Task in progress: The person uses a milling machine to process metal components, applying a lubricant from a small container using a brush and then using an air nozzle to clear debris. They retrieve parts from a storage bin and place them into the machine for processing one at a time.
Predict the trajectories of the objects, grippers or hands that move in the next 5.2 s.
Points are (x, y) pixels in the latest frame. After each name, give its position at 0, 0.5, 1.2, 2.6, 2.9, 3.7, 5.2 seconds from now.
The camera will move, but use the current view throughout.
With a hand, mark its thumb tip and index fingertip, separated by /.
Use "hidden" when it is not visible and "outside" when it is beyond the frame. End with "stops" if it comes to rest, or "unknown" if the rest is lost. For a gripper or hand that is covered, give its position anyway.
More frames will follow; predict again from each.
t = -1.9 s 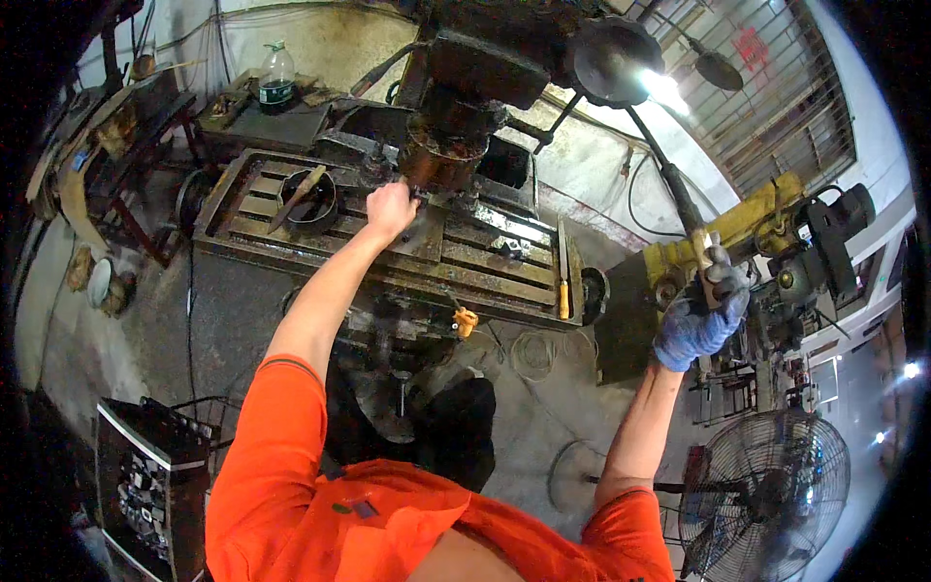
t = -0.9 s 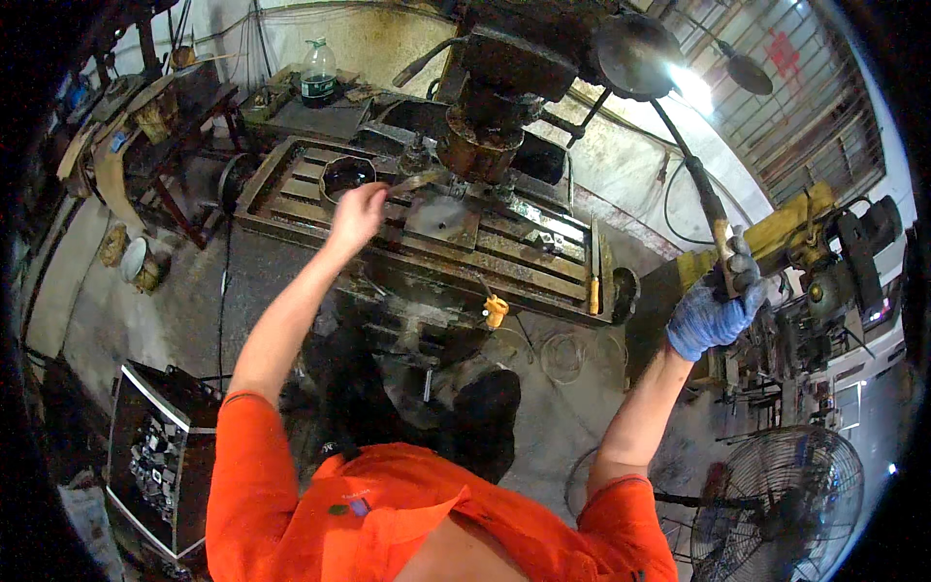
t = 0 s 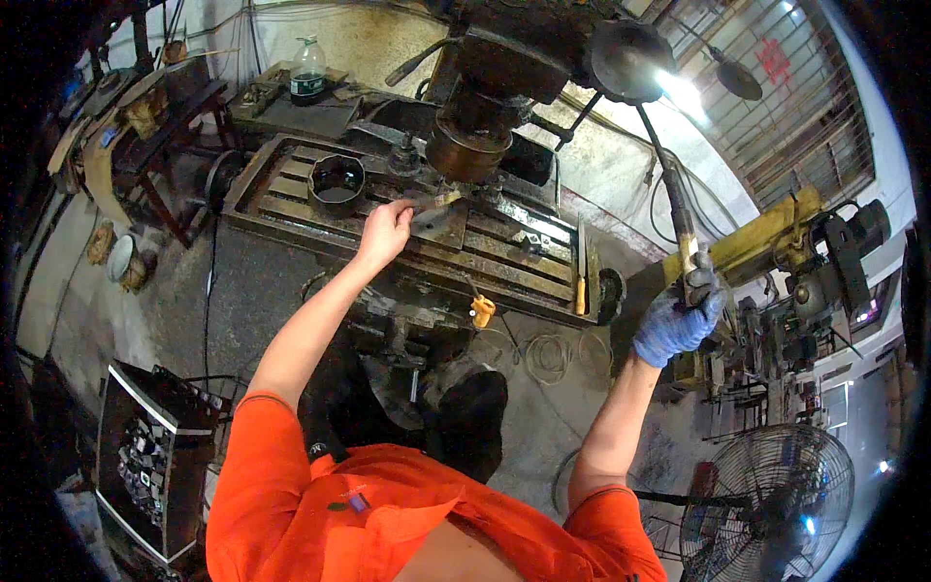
wooden-handled brush: (431, 205) (428, 218) (421, 204) (375, 171) (328, 168) (329, 180) (329, 180)
long machine feed lever: (682, 226) (669, 234) (682, 200) hidden hidden hidden hidden
yellow air nozzle gun: (482, 310) (482, 310) (482, 310) (482, 310) (482, 310) (483, 299) (406, 345)
left hand: (410, 210)/(411, 205) (407, 226)/(411, 218) (397, 211)/(401, 206) (350, 187)/(351, 178) (315, 188)/(314, 171) (228, 302)/(226, 295) (149, 362)/(146, 345)
right hand: (708, 283)/(692, 293) (698, 296)/(680, 275) (725, 271)/(723, 252) (831, 172)/(832, 165) (543, 316)/(547, 306) (471, 319)/(484, 303) (400, 377)/(412, 369)

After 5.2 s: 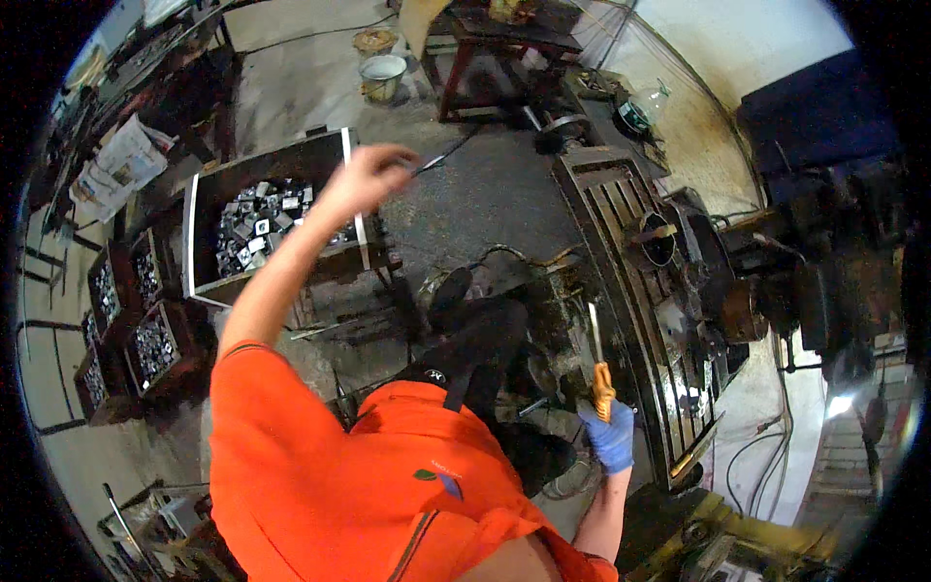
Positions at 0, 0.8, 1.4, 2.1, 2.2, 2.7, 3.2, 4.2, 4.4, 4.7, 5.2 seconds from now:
long machine feed lever: hidden hidden hidden hidden hidden hidden (809, 483) (791, 466) (786, 466) (777, 472) (791, 479)
yellow air nozzle gun: (602, 390) (595, 400) (644, 395) (635, 412) stops
small square metal part: hidden (321, 155) (629, 307) (692, 316) (696, 314) (694, 312) (691, 309) (700, 320) stops
left hand: (404, 175)/(413, 161) (319, 151)/(322, 152) (621, 300)/(617, 295) (678, 314)/(685, 309) (682, 316)/(689, 308) (684, 314)/(684, 296) (682, 310)/(683, 291) (603, 223)/(599, 220) (593, 209)/(588, 209) (562, 174)/(557, 172) (327, 117)/(322, 118)
right hand: (580, 406)/(587, 408) (571, 419)/(584, 414) (629, 413)/(633, 420) (620, 429)/(623, 429) (629, 444)/(630, 443) unknown

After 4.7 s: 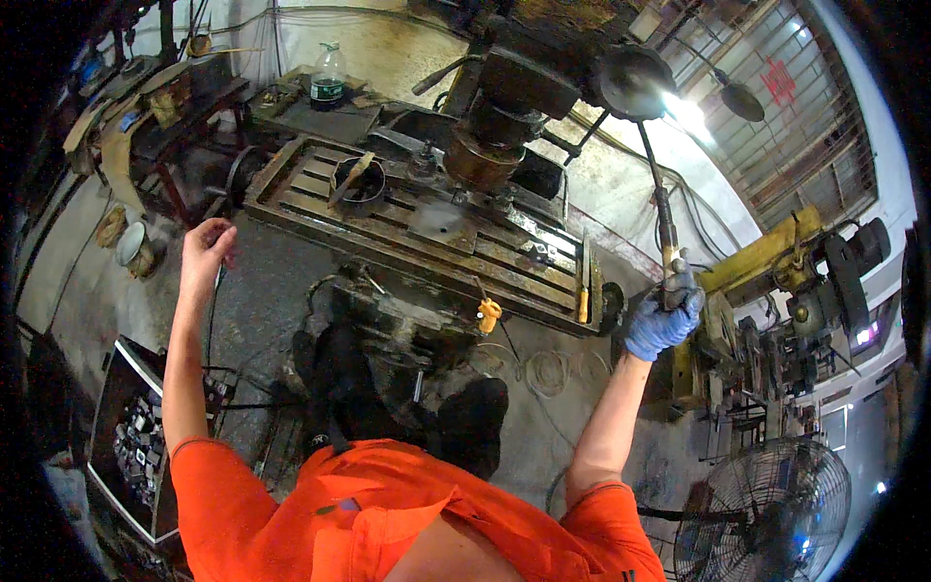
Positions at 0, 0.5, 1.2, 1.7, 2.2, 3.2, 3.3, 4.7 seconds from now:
long machine feed lever: (668, 237) (696, 225) (735, 227) (763, 162) (773, 142) stops
yellow air nozzle gun: (489, 314) (489, 314) (489, 314) (489, 314) (489, 314) (471, 245) (473, 253) (490, 313)
small square metal part: hidden hidden hidden hidden (114, 323) (296, 256) (305, 258) (455, 191)
left hand: (232, 228)/(232, 228) (99, 350)/(100, 351) (172, 386)/(170, 375) (170, 387)/(163, 379) (103, 324)/(105, 321) (290, 244)/(290, 251) (299, 243)/(299, 251) (451, 201)/(440, 184)
right hand: (694, 289)/(675, 284) (720, 283)/(717, 262) (755, 257)/(751, 241) (820, 177)/(822, 165) (524, 337)/(520, 334) (474, 264)/(488, 268) (471, 272)/(488, 275) (674, 266)/(675, 254)

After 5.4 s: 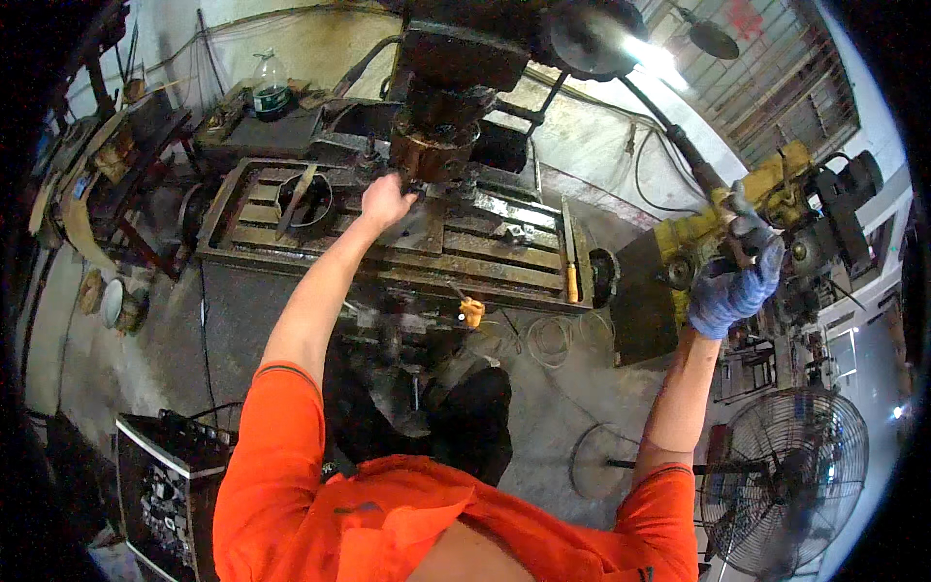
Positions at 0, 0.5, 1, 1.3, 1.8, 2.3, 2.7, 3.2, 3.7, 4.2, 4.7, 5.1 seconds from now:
wooden-handled brush: (297, 199) (298, 197) (384, 189) (395, 192) (391, 196) (301, 192) stops
long machine feed lever: (710, 180) (694, 193) (695, 192) (687, 201) (674, 208) (659, 213) (678, 214) (706, 212) (733, 172) (770, 89) stops
yellow air nozzle gun: (471, 311) (471, 311) (471, 311) (471, 311) (471, 311) (471, 311) (471, 311) (471, 311) (471, 311) (471, 311) (492, 306) (491, 290)
left hand: (412, 198)/(397, 186) (298, 227)/(292, 199) (374, 192)/(373, 187) (387, 193)/(387, 186) (377, 198)/(376, 194) (291, 214)/(287, 198) (482, 330)/(495, 300) outside/(698, 564) (363, 342)/(375, 316) (129, 422)/(123, 408) (159, 454)/(147, 446) (179, 456)/(173, 446)
right hand: (754, 246)/(731, 231) (740, 268)/(717, 244) (750, 259)/(719, 238) (729, 260)/(706, 243) (711, 269)/(686, 250) (696, 282)/(669, 267) (690, 261)/(689, 257) (762, 268)/(737, 244) (793, 220)/(784, 192) (658, 269)/(647, 258) (476, 314)/(482, 320) (479, 316)/(498, 285)

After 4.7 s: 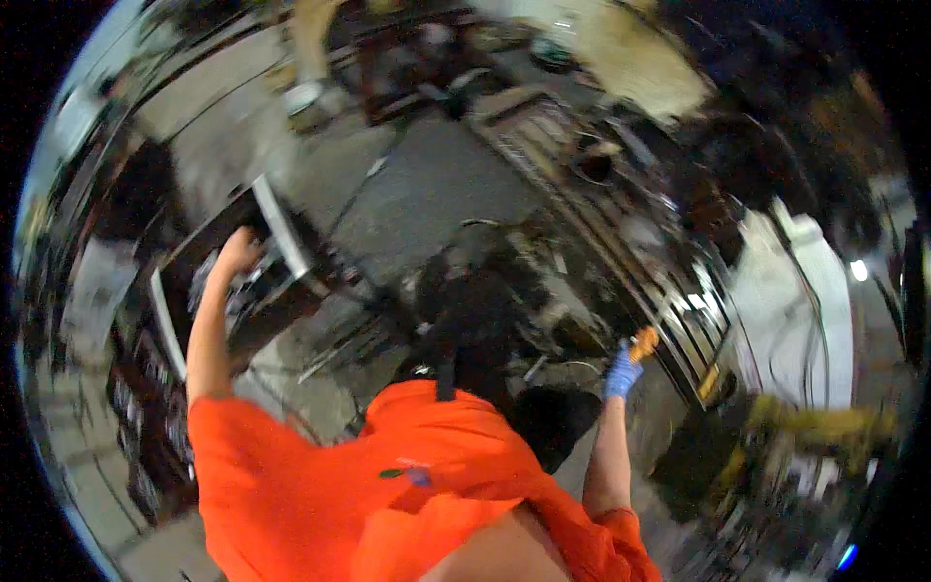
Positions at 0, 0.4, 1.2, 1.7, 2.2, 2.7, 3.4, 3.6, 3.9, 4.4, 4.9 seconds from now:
yellow air nozzle gun: (643, 343) (682, 330) (662, 278) (646, 310) (554, 312) (624, 342) (649, 332) (635, 338) stops
small square metal part: hidden hidden hidden (283, 221) (497, 216) (582, 225) (646, 223) (653, 226) (660, 214) stops
left hand: (261, 244)/(252, 230) (274, 260)/(273, 248) (264, 276)/(259, 253) (260, 198)/(274, 193) (480, 204)/(495, 199) (580, 234)/(575, 222) (634, 226)/(641, 219) (643, 229)/(648, 221) (652, 223)/(651, 206) (652, 222)/(649, 202) (650, 220)/(641, 200)
right hand: (622, 340)/(620, 348) (652, 343)/(674, 332) (646, 292)/(656, 306) (628, 333)/(634, 345) (543, 331)/(564, 338) (613, 358)/(625, 364) (633, 337)/(635, 334) (626, 349)/(635, 355) (656, 391)/(659, 390) unknown

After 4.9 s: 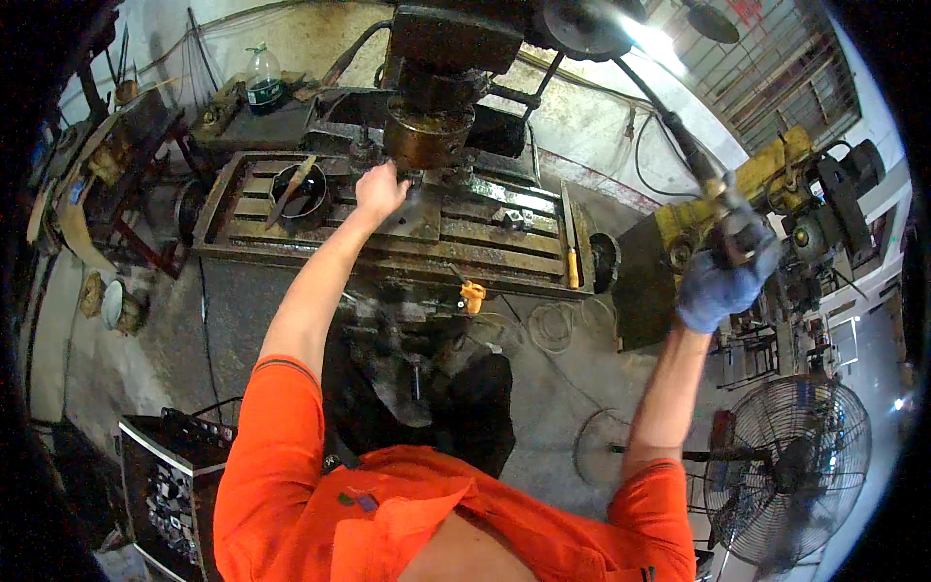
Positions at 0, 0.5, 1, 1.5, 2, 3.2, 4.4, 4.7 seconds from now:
wooden-handled brush: (289, 191) (285, 193) (287, 187) (372, 175) (391, 189) (401, 196) (387, 180) (371, 181)
long machine feed lever: (706, 173) (692, 176) (691, 172) (694, 173) (678, 182) (673, 183) (792, 142) (781, 120)
left hand: (409, 184)/(389, 174) (275, 219)/(269, 198) (272, 218)/(274, 193) (372, 183)/(371, 176) (377, 200)/(378, 192) (379, 202)/(384, 197) (372, 184)/(373, 182) (346, 191)/(346, 186)
right hand: (751, 240)/(728, 227) (744, 241)/(716, 238) (747, 240)/(718, 225) (757, 242)/(728, 241) (738, 260)/(701, 262) (728, 259)/(698, 257) (838, 157)/(823, 126) (833, 137)/(839, 118)

